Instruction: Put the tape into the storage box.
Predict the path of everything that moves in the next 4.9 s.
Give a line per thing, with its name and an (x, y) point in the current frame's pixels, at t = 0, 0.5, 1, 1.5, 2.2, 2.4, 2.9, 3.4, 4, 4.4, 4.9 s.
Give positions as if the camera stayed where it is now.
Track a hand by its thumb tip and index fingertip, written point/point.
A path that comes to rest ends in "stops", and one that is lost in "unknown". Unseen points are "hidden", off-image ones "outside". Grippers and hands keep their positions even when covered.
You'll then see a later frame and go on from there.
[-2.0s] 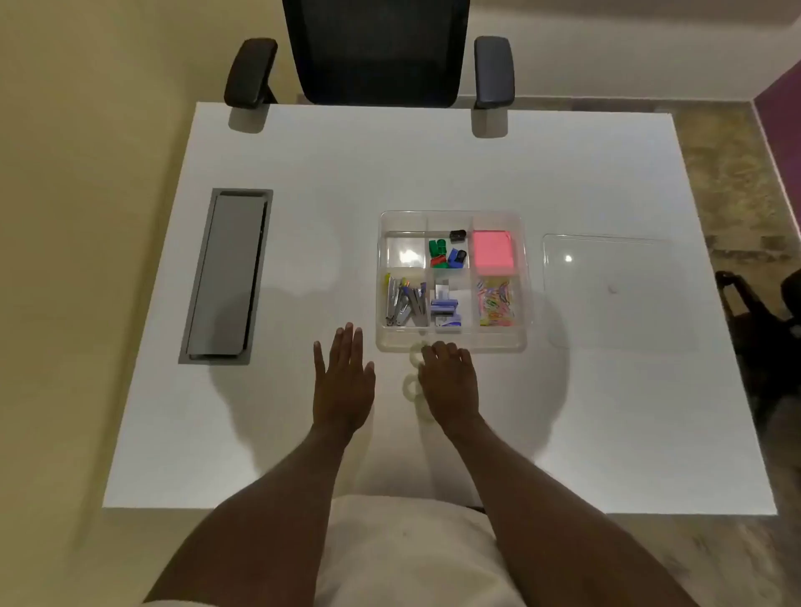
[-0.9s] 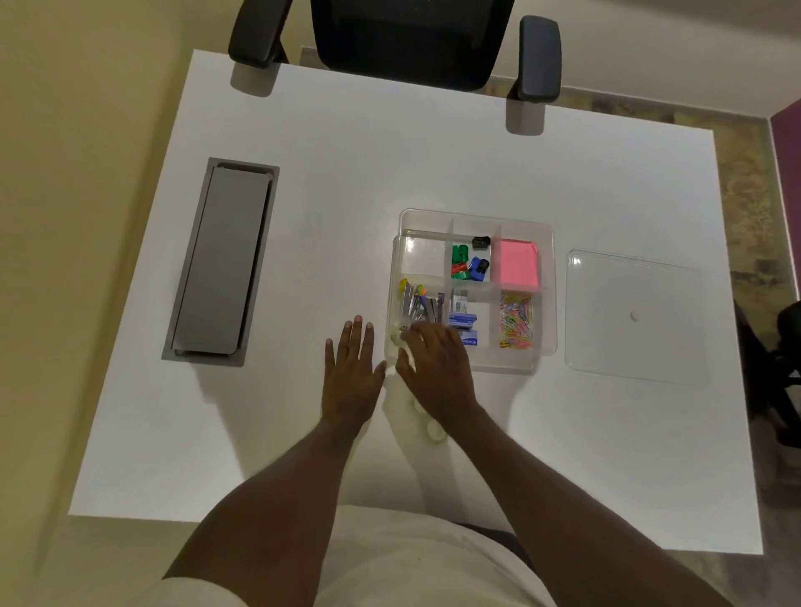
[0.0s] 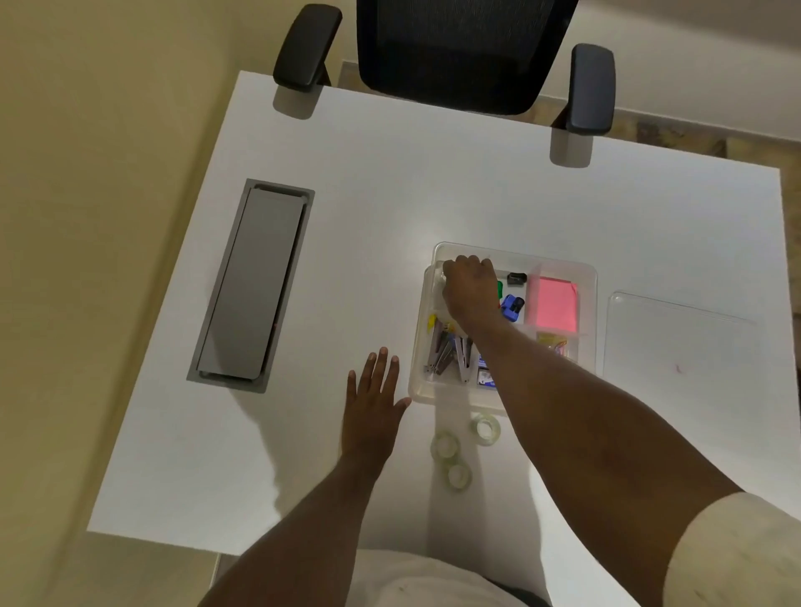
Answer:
clear tape roll: (484, 429) (484, 429) (484, 429) (481, 446) (473, 304) (468, 285) (457, 290) stops
clear tape roll: (446, 446) (446, 446) (446, 446) (446, 446) (446, 446) (446, 446) (446, 446) (446, 446) (446, 446) (436, 439) (444, 394)
right hand: (461, 279)/(454, 275) (455, 362)/(455, 359) (494, 462)/(494, 443) (492, 467)/(491, 454) (487, 325)/(484, 316) (487, 295)/(480, 289) (478, 293)/(471, 290) (457, 358)/(460, 353) (456, 479)/(462, 466) (442, 463)/(445, 446) (442, 399)/(451, 388)

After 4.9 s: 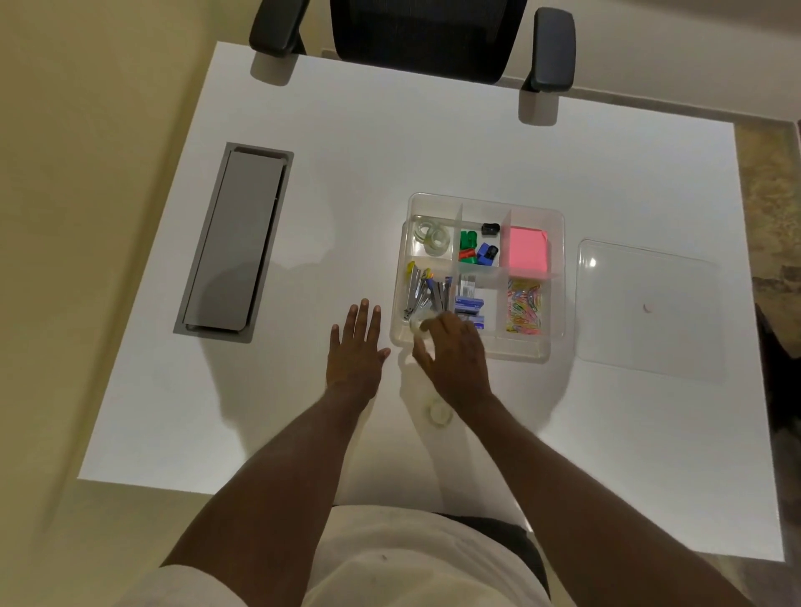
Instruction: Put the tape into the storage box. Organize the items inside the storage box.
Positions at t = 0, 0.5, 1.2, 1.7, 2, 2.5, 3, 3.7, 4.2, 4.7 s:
clear tape roll: (422, 329) (428, 233) (421, 243) stops
clear tape roll: (438, 412) (438, 412) (438, 412) (441, 409) (439, 412) (428, 348) (430, 226) (438, 237) (443, 236) (443, 233)
left hand: (387, 346)/(374, 305) (387, 346)/(372, 305) (386, 346)/(373, 304) (385, 346)/(373, 306) (385, 346)/(373, 306) (387, 346)/(373, 306) (380, 342)/(364, 306) (385, 345)/(372, 306) (376, 317)/(372, 292) (412, 246)/(411, 228)
right hand: (420, 333)/(428, 322) (432, 233)/(434, 230) (415, 300)/(419, 296) (438, 408)/(443, 391) (444, 409)/(446, 400) (429, 343)/(437, 334) (444, 239)/(449, 233) (458, 242)/(454, 229) (474, 256)/(465, 246) (471, 241)/(466, 232)

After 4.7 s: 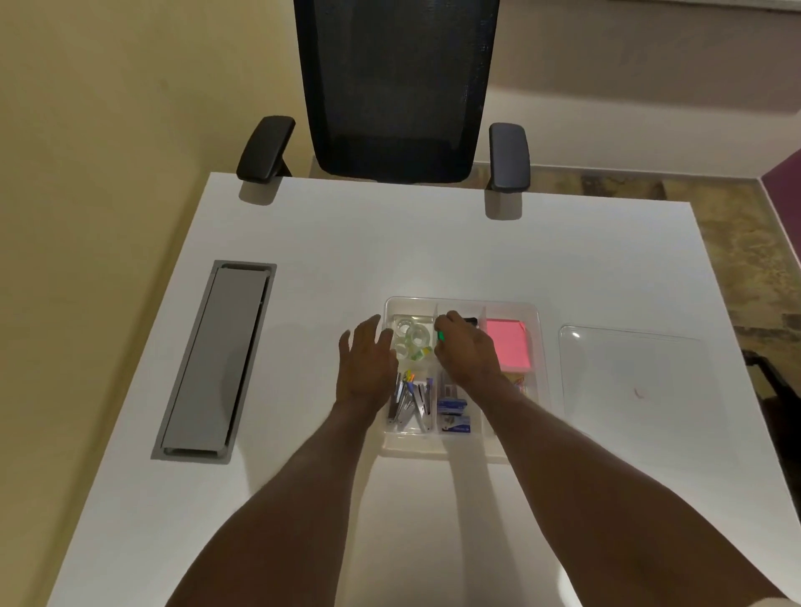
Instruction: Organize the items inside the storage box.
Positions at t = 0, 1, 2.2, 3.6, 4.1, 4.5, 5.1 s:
left hand: (388, 351)/(387, 332) (408, 337)/(398, 318) (393, 345)/(393, 336) (406, 344)/(400, 336) (408, 344)/(406, 339) (411, 343)/(408, 331) (400, 404)/(385, 369)
right hand: (446, 343)/(441, 334) (424, 352)/(419, 323) (423, 348)/(421, 341) (427, 347)/(424, 337) (425, 368)/(421, 342) (420, 362)/(420, 336) (453, 427)/(450, 402)

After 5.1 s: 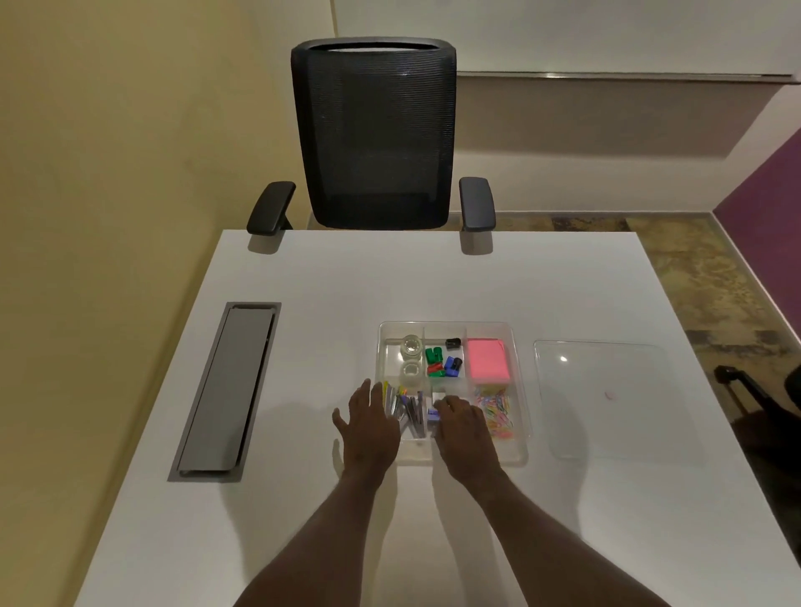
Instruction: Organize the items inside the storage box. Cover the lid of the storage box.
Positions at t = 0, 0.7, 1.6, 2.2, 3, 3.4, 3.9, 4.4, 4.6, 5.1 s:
clear plastic lid: (611, 397) (611, 397) (611, 397) (609, 399) (600, 358) (527, 334) (465, 331) (455, 368) (457, 382) (451, 381)
left hand: (394, 414)/(379, 385) (446, 461)/(444, 431) (578, 417)/(562, 394) (563, 390)/(540, 383) (516, 340)/(514, 331) (433, 322)/(438, 320) (359, 321)/(370, 327) (375, 372)/(366, 367) (383, 389)/(374, 384) (382, 377)/(378, 375)
right hand: (442, 431)/(438, 409) (548, 459)/(542, 441) (686, 408)/(686, 396) (674, 388)/(683, 384) (694, 352)/(683, 355) (625, 332)/(616, 336) (590, 308)/(575, 315) (538, 371)/(546, 363) (539, 380)/(543, 376) (527, 375)/(529, 374)

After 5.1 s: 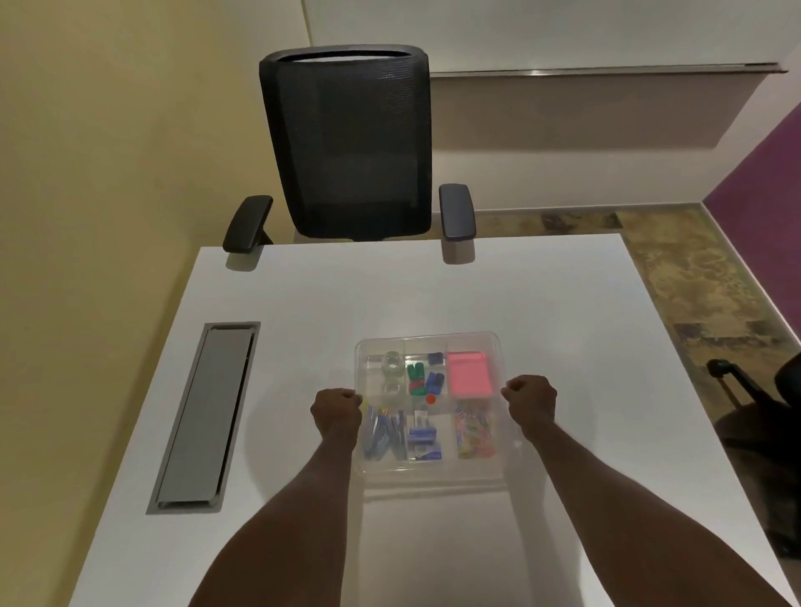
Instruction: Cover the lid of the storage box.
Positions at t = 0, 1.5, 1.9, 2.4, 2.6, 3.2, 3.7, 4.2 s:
left hand: (359, 399)/(355, 397) (460, 373)/(454, 339) (466, 367)/(457, 334) (387, 354)/(363, 334) (390, 353)/(364, 333) (431, 407)/(408, 356) (432, 411)/(410, 357) (412, 418)/(391, 382)
right hand: (506, 392)/(508, 390) (484, 361)/(487, 327) (478, 367)/(485, 329) (482, 372)/(485, 333) (481, 373)/(485, 334) (483, 397)/(490, 363) (505, 481)/(502, 442) (505, 493)/(503, 449)

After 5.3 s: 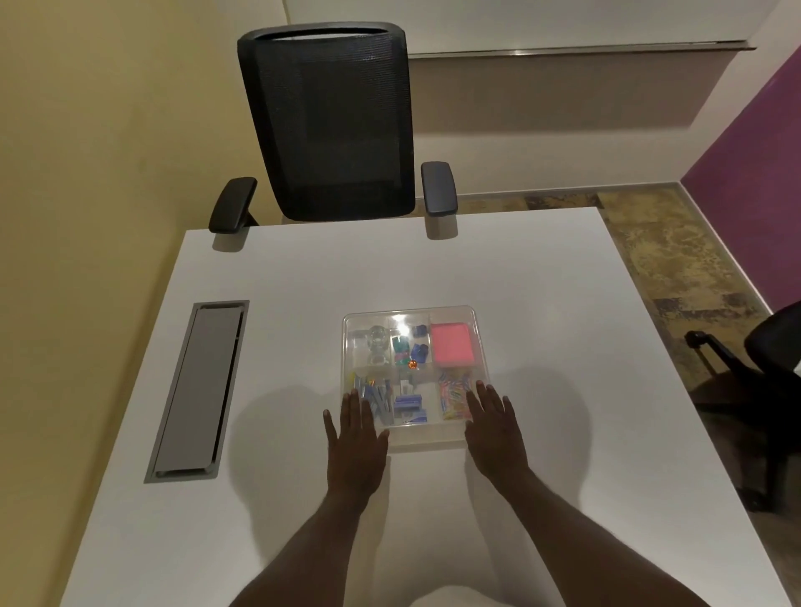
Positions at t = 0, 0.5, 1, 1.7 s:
clear plastic lid: (414, 365) (412, 365) (407, 339) (404, 324)
clear compartment storage box: (416, 374) (415, 374) (411, 351) (409, 337)
left hand: (388, 427)/(365, 392) (412, 424)/(404, 382) (407, 393)/(399, 356) (405, 376)/(393, 347)
right hand: (470, 415)/(470, 382) (420, 421)/(421, 386) (415, 391)/(415, 359) (413, 385)/(420, 352)

